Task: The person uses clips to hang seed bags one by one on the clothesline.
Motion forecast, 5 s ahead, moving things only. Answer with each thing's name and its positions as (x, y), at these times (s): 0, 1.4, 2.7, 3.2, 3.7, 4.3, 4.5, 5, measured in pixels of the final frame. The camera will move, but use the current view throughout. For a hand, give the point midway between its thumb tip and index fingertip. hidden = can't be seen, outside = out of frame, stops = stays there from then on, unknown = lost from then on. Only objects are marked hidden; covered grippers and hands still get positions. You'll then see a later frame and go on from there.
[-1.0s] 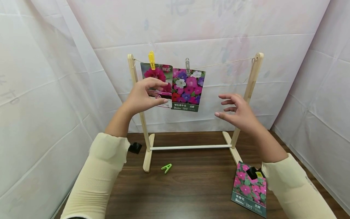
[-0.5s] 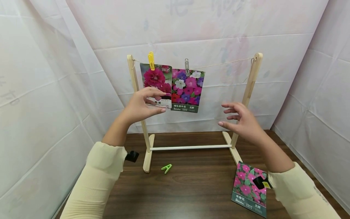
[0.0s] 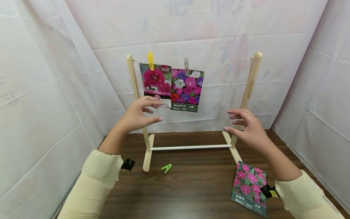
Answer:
pink periwinkle seed bag: (250, 189) (250, 189) (250, 189) (250, 189) (245, 188) (242, 188) (240, 185) (237, 179)
left hand: (158, 112) (150, 136) (154, 157) (159, 164) (163, 168) (161, 170) (161, 169) (163, 167)
right hand: (222, 120) (245, 140) (258, 156) (262, 163) (258, 170) (253, 171) (248, 172) (247, 164)

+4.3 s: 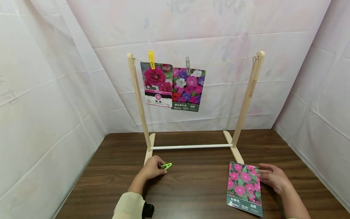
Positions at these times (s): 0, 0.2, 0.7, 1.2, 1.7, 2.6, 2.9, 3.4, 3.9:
green plastic clip: (167, 165) (169, 166) (170, 164) (173, 161) (176, 156) (184, 144) (188, 139) (190, 130) (195, 122)
pink periwinkle seed bag: (244, 188) (241, 186) (239, 179) (236, 173) (234, 169) (233, 157) (232, 150) (233, 141) (235, 134)
left hand: (162, 170) (162, 169) (163, 167) (166, 163) (169, 158) (176, 145) (180, 140) (183, 131) (188, 123)
right hand: (255, 171) (250, 172) (249, 164) (248, 160) (246, 155) (245, 143) (243, 136) (245, 128) (246, 121)

